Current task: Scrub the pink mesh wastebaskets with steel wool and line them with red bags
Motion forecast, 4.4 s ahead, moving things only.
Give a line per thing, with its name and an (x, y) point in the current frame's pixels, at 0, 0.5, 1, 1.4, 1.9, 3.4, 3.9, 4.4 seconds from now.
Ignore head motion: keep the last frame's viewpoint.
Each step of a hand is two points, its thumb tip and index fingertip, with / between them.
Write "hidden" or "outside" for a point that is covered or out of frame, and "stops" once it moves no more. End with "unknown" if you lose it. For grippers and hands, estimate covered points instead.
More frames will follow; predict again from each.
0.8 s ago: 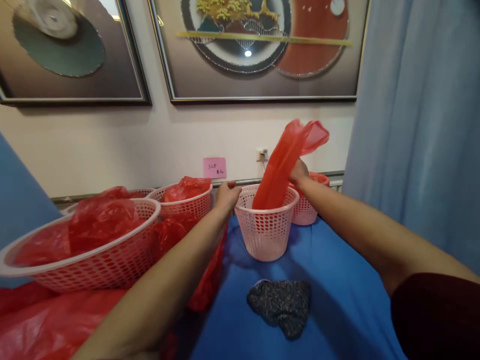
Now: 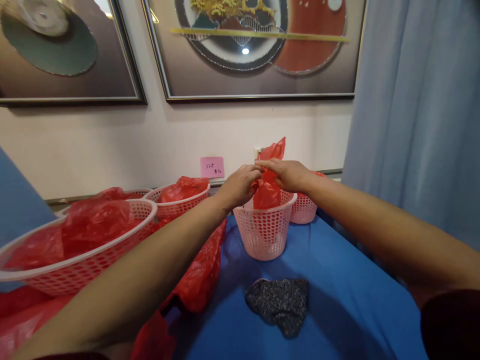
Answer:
red plastic bag: (269, 180) (260, 177) (265, 179) (270, 183) (267, 195) (254, 204) (262, 204) (258, 202)
pink mesh wastebasket: (265, 225) (265, 225) (265, 225) (265, 225) (265, 225) (259, 237) (264, 236) (259, 233)
right hand: (278, 176)/(263, 162) (293, 181)/(285, 166) (289, 184)/(285, 187) (297, 203)/(292, 202) (297, 218)/(294, 217) (280, 222)/(281, 222) (282, 204)/(277, 184) (276, 201)/(274, 194)

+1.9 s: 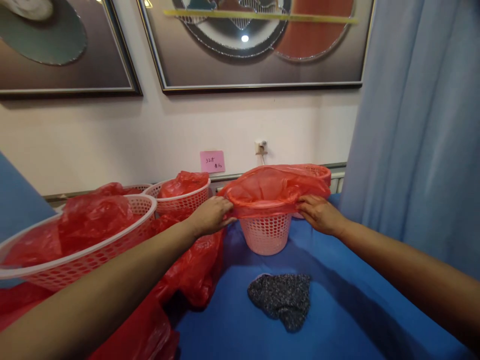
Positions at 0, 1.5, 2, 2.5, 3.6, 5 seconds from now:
red plastic bag: (269, 190) (256, 199) (264, 199) (259, 197) (258, 211) (256, 210)
pink mesh wastebasket: (265, 225) (261, 233) (266, 232) (261, 228) (254, 230) (253, 234)
right hand: (300, 213)/(296, 212) (282, 218)/(283, 217) (284, 199)/(279, 178) (278, 195)/(275, 188) (263, 191)/(261, 194) (266, 184)/(269, 185)

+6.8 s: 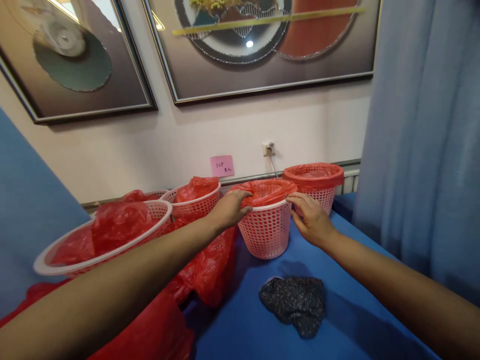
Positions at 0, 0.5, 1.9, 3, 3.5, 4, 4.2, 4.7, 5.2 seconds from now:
red plastic bag: (264, 193) (264, 193) (264, 200) (271, 197) (270, 201) (273, 198) (268, 203) stops
left hand: (251, 209)/(254, 199) (260, 205)/(259, 207) (226, 210)/(231, 207) (268, 223)/(269, 219) (241, 215)/(251, 203) (273, 203)/(265, 206) (282, 197)/(282, 198) (269, 198)/(269, 198) (253, 205)/(250, 204)
right hand: (294, 212)/(285, 201) (283, 196)/(277, 192) (295, 206)/(286, 202) (302, 216)/(299, 214) (294, 219)/(289, 204) (274, 220)/(277, 218) (273, 221)/(276, 220) (272, 219)/(275, 220) (275, 219)/(279, 219)

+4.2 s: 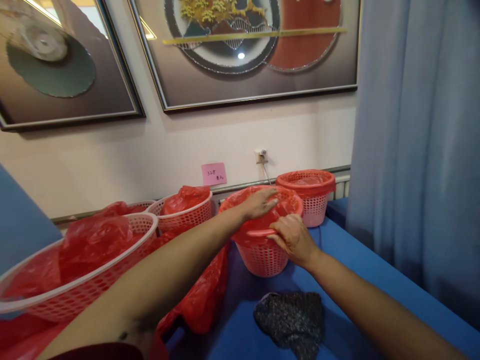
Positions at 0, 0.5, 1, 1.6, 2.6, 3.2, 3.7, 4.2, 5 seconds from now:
red plastic bag: (263, 214) (265, 212) (264, 212) (262, 216) (262, 223) stops
pink mesh wastebasket: (263, 237) (265, 236) (264, 237) (263, 246) (265, 249) (264, 250) (265, 250) (266, 249) (266, 246)
left hand: (277, 207)/(277, 208) (264, 208)/(264, 208) (247, 217)/(244, 215) (244, 233)/(236, 240) (234, 215)/(234, 206) (224, 235)/(224, 230) unknown
right hand: (268, 234)/(271, 231) (267, 231)/(270, 231) (270, 231)/(274, 230) (290, 224)/(288, 218) (278, 242)/(273, 234) (284, 241)/(276, 232) (287, 236)/(278, 233) stops

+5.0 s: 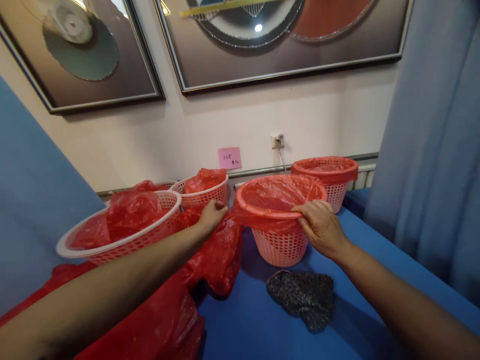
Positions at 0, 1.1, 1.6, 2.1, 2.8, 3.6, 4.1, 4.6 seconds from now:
red plastic bag: (277, 202) (278, 208) (280, 202) (281, 193) (281, 208) (283, 200) (275, 175) hidden
pink mesh wastebasket: (280, 225) (280, 224) (279, 224) (281, 217) (281, 229) (282, 226) (271, 193) hidden
left hand: (237, 205)/(233, 203) (270, 201)/(258, 207) (263, 222)/(257, 224) (258, 215)/(270, 198) (243, 205)/(246, 210) (257, 218)/(252, 223) (267, 190)/(265, 188) unknown
right hand: (299, 217)/(293, 215) (280, 259)/(277, 255) (321, 219)/(326, 209) (300, 212)/(311, 212) (291, 200)/(304, 208) (328, 217)/(326, 208) (311, 243)/(307, 238) (304, 250)/(299, 246)

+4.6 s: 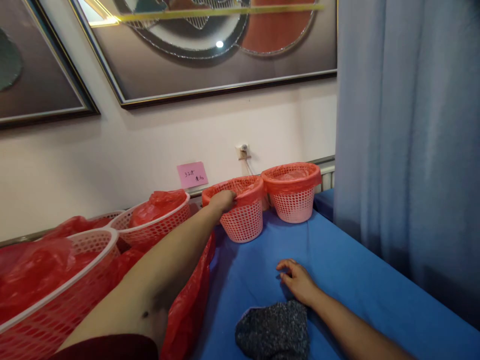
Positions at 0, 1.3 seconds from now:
right hand: (281, 276)/(276, 271) outside

